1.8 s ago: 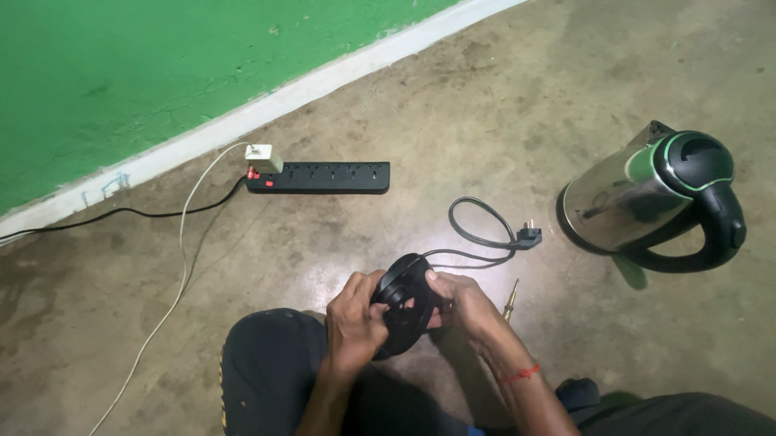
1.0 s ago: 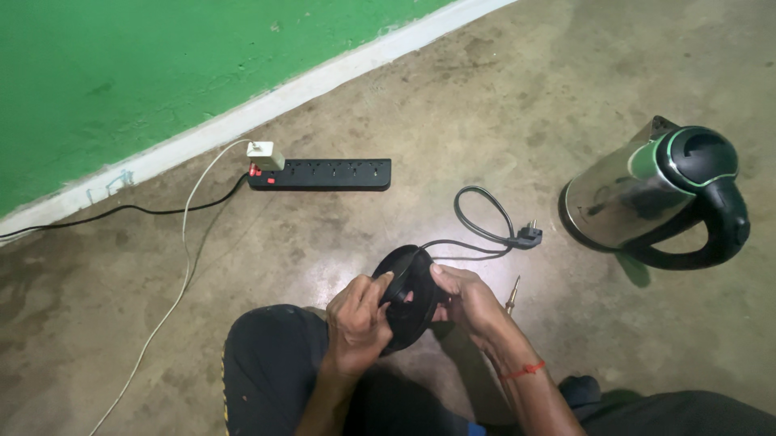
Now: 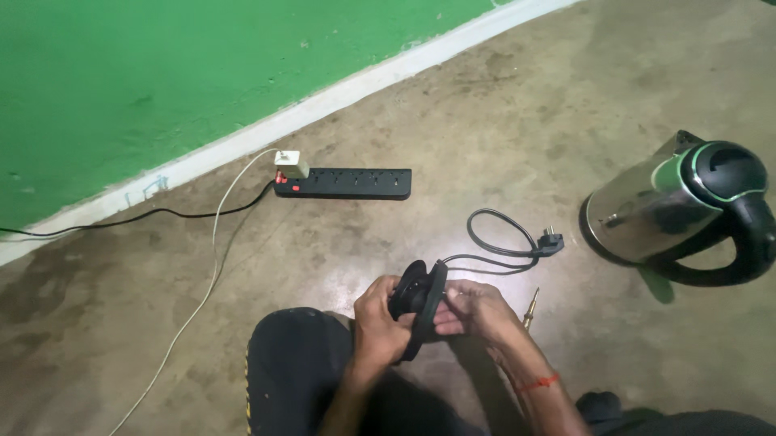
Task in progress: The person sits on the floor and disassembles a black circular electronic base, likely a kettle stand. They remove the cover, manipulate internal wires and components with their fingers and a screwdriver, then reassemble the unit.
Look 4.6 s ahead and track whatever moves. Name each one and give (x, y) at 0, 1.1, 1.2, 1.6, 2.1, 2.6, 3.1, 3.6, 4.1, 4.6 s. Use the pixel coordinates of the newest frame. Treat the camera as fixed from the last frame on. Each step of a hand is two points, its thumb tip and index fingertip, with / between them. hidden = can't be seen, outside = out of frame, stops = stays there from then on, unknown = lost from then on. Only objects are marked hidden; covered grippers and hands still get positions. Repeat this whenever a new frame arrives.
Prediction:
black round kettle base with cord: (426, 311) (433, 307) (434, 307) (436, 310) (452, 316) (461, 320) stops
black plastic cover plate: (407, 288) (406, 293) (406, 293) (410, 295) (425, 298) (432, 303) (436, 305) (436, 313) stops
left hand: (416, 311)/(405, 285) (408, 317)/(399, 289) (407, 316)/(400, 286) (409, 316)/(405, 292) (418, 325)/(417, 295) (423, 330)/(427, 310) (424, 323)/(430, 303) (425, 332)/(432, 296) (430, 320)/(433, 301) (439, 329)/(433, 303)
right hand: (450, 287)/(434, 291) (426, 359)/(435, 324) (429, 356)/(439, 321) (442, 338)/(442, 318) (461, 333)/(458, 316) (461, 322)/(468, 312) (460, 321)/(467, 312) (462, 321)/(468, 314) stops

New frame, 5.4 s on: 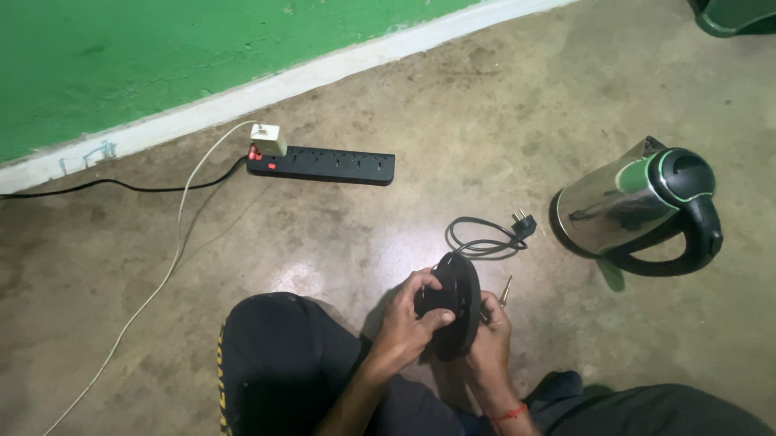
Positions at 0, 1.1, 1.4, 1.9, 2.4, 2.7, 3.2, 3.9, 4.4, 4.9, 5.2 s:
black round kettle base with cord: (456, 306) (457, 306) (456, 307) (453, 305) (454, 306) (451, 308) (449, 303) (431, 298) (432, 299) (424, 305) (421, 304)
black plastic cover plate: (439, 303) (440, 302) (440, 303) (437, 301) (438, 302) (439, 305) (447, 299) (433, 292) (435, 295) (422, 304) (421, 304)
left hand: (449, 317)/(435, 290) (447, 310)/(438, 263) (449, 308)/(439, 263) (446, 305)/(432, 266) (446, 298)/(435, 264) (442, 303)/(436, 274) (451, 305)/(442, 260) (429, 306)/(431, 262) (417, 308)/(436, 268) (408, 296)/(393, 255) (408, 298)/(411, 278)
right hand: (459, 309)/(464, 299) (460, 299)/(458, 287) (463, 300)/(459, 288) (463, 302)/(453, 289) (466, 303)/(452, 290) (468, 303)/(449, 289) (469, 303)/(452, 292) (456, 299)/(437, 292) (441, 315)/(437, 296) (437, 320)/(436, 291) (436, 319)/(432, 293)

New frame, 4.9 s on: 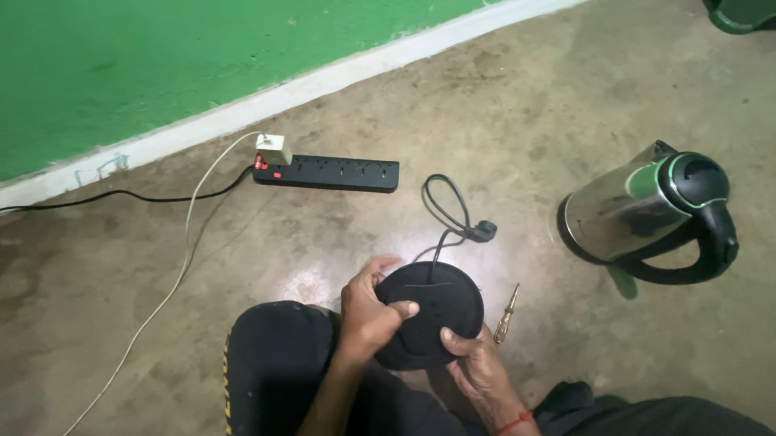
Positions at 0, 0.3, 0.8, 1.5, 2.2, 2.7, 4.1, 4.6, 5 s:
left hand: (411, 306)/(397, 264) (412, 309)/(415, 288) (412, 305)/(412, 286) (411, 311)/(414, 291) (412, 317)/(412, 291) (412, 304)/(412, 289) (403, 276)/(413, 290) (417, 306)/(405, 285) (415, 311)/(409, 292)

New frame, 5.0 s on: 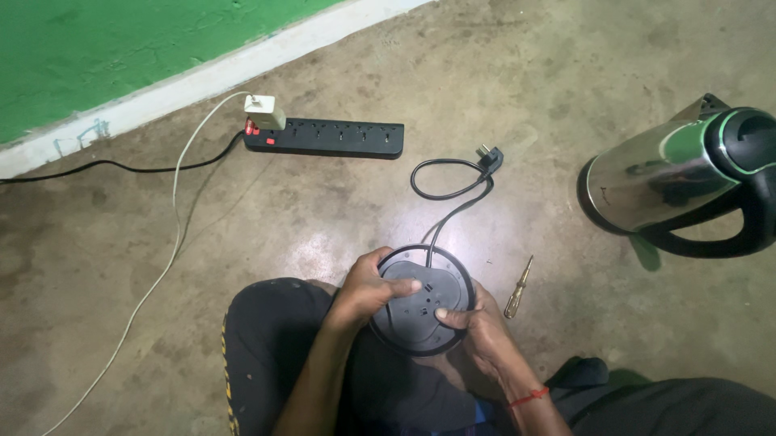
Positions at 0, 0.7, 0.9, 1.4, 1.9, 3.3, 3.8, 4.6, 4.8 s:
left hand: (418, 286)/(411, 265) (412, 292)/(410, 265) (410, 294)/(409, 266) (409, 291)/(411, 262) (410, 292)/(413, 262) (419, 283)/(413, 261) (417, 275)/(409, 262) (419, 272)/(415, 258) (419, 269)/(416, 257)

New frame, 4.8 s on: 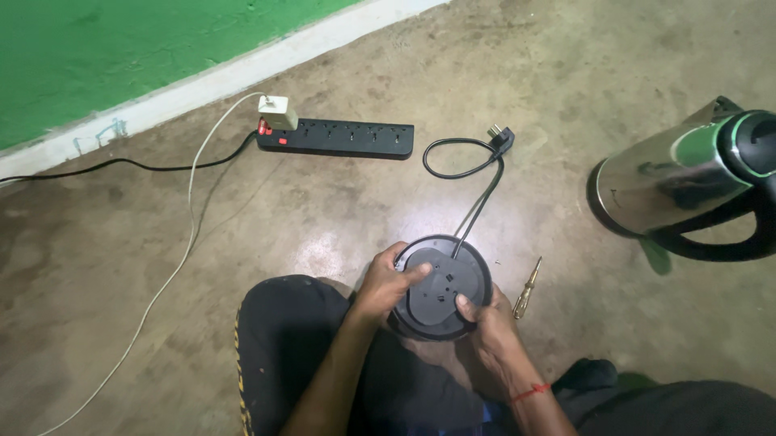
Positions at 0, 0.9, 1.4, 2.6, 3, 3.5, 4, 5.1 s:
black round kettle base with cord: (441, 287) (440, 286) (438, 287) (438, 286) (437, 285) (437, 285) (432, 276) (420, 278)
black plastic cover plate: (439, 286) (438, 283) (434, 283) (436, 283) (435, 281) (436, 281) (430, 273) (417, 275)
left hand: (430, 266)/(427, 255) (429, 282)/(426, 254) (425, 278)/(423, 257) (435, 283)/(428, 251) (435, 283)/(431, 251) (434, 282)/(430, 251) (425, 275)/(424, 245) (416, 277)/(409, 243)
right hand: (456, 297)/(458, 273) (456, 294)/(457, 273) (450, 297)/(455, 277) (454, 300)/(455, 275) (452, 296)/(454, 276) (452, 295)/(455, 276) (464, 283)/(468, 274) (479, 301)/(473, 293)

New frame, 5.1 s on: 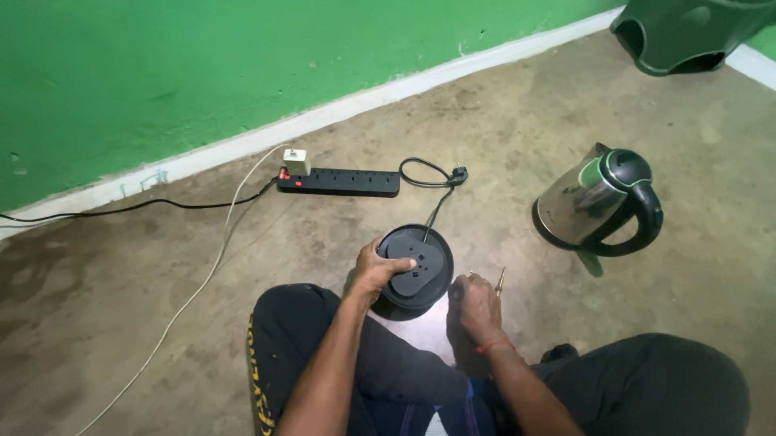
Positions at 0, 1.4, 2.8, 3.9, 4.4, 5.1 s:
right hand: (463, 293)/(457, 287) (441, 272)/(439, 271) (443, 269)/(441, 265) (439, 274)/(440, 272) (454, 266)/(450, 261) (513, 271)/(513, 270)

